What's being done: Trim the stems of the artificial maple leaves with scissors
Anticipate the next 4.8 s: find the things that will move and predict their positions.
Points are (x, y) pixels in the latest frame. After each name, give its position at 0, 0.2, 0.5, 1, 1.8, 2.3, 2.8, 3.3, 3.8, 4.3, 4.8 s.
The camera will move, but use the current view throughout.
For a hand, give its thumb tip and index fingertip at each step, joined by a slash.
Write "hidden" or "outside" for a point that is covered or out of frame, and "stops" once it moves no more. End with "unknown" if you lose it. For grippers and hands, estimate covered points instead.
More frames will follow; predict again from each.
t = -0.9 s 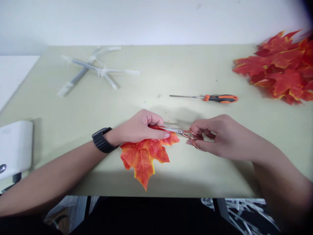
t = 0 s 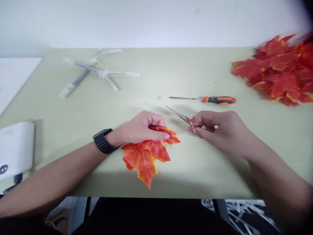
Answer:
small bunch of red-orange maple leaves: (148, 152) (148, 152) (149, 152) (147, 153) (147, 154) (147, 153) (147, 154) (146, 158) (147, 132) (150, 130) (149, 132)
rose-gold scissors: (188, 120) (187, 120) (186, 120) (180, 128) (182, 128) (187, 120) (189, 119) (187, 118) (182, 123) stops
left hand: (171, 137)/(160, 136) (171, 138)/(161, 135) (171, 139)/(163, 135) (171, 139)/(169, 135) (171, 140)/(164, 137) (172, 140)/(162, 137) (172, 141)/(161, 137) (172, 137)/(159, 135) (159, 110)/(149, 114) (160, 109)/(148, 113) (164, 112)/(150, 115)
right hand: (192, 129)/(196, 132) (191, 129)/(196, 132) (192, 130)/(195, 132) (190, 137)/(194, 135) (194, 130)/(194, 133) (194, 126)/(197, 126) (194, 125)/(199, 125) (189, 125)/(198, 117) (189, 126)/(193, 120) (193, 125)/(194, 117) (191, 127)/(192, 120)

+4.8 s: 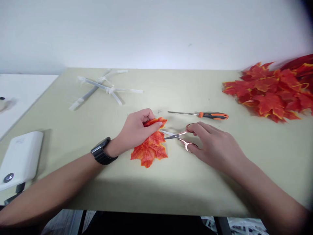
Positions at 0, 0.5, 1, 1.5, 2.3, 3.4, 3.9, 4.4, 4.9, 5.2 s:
small bunch of red-orange maple leaves: (150, 144) (153, 164) (139, 131) (152, 145) (167, 160) (178, 154) (178, 145) (176, 146) (176, 145) (176, 141)
rose-gold scissors: (179, 136) (195, 118) (194, 118) (196, 117) (190, 134) (193, 131) (198, 124) (193, 127) (197, 124) (204, 122)
left hand: (163, 126)/(151, 129) (173, 143)/(159, 143) (150, 110)/(141, 116) (160, 122)/(157, 123) (177, 149)/(163, 147) (176, 151)/(171, 142) (171, 136)/(167, 139) (169, 131)/(166, 137) (166, 128)/(162, 133) (168, 132)/(167, 134)
right hand: (189, 140)/(189, 133) (202, 126)/(207, 120) (201, 126)/(206, 121) (199, 127)/(206, 124) (182, 141)/(190, 140) (181, 144)/(187, 139) (184, 137)/(192, 134) (183, 138)/(190, 137) (185, 137)/(192, 135) (187, 135)/(194, 132)

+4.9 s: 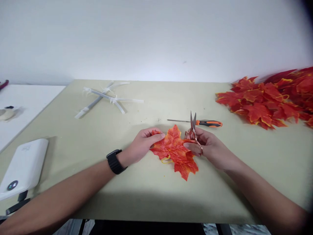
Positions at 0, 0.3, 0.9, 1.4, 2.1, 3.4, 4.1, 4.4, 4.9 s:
small bunch of red-orange maple leaves: (175, 151) (175, 147) (175, 163) (174, 165) (174, 166) (174, 166) (172, 167) (172, 166) (166, 170)
rose-gold scissors: (194, 131) (200, 129) (195, 131) (199, 128) (196, 133) (199, 129) (200, 131) (198, 130) (193, 131)
left hand: (166, 135)/(162, 140) (168, 139)/(167, 141) (174, 150)/(171, 152) (173, 150)/(169, 154) (175, 152)/(171, 156) (177, 149)/(168, 159) (178, 149)/(169, 157) (176, 147)/(165, 156) (174, 146)/(164, 156)
right hand: (183, 143)/(189, 142) (185, 142)/(191, 138) (182, 146)/(187, 143) (184, 142)/(191, 140) (181, 149)/(186, 148) (183, 144)/(192, 142) (182, 147)/(193, 143) (182, 144)/(191, 143) (184, 141)/(192, 145)

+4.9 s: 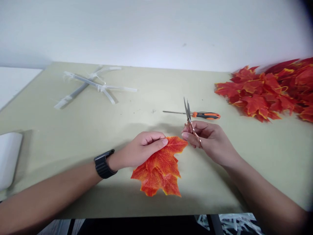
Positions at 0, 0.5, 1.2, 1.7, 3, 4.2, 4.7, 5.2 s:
small bunch of red-orange maple leaves: (159, 166) (156, 169) stops
rose-gold scissors: (190, 124) (179, 138) (177, 142) stops
left hand: (169, 140)/(158, 151) (168, 141)/(164, 154) (169, 146)/(170, 155) (169, 147)/(171, 154) (166, 145)/(170, 152) (166, 147)/(164, 156) (166, 147)/(168, 155) (165, 148)/(169, 155)
right hand: (181, 135)/(188, 139) (185, 145)/(186, 145) (187, 147)/(185, 146) (185, 147)/(185, 146) (184, 150)/(183, 149) (185, 150)/(185, 149) stops

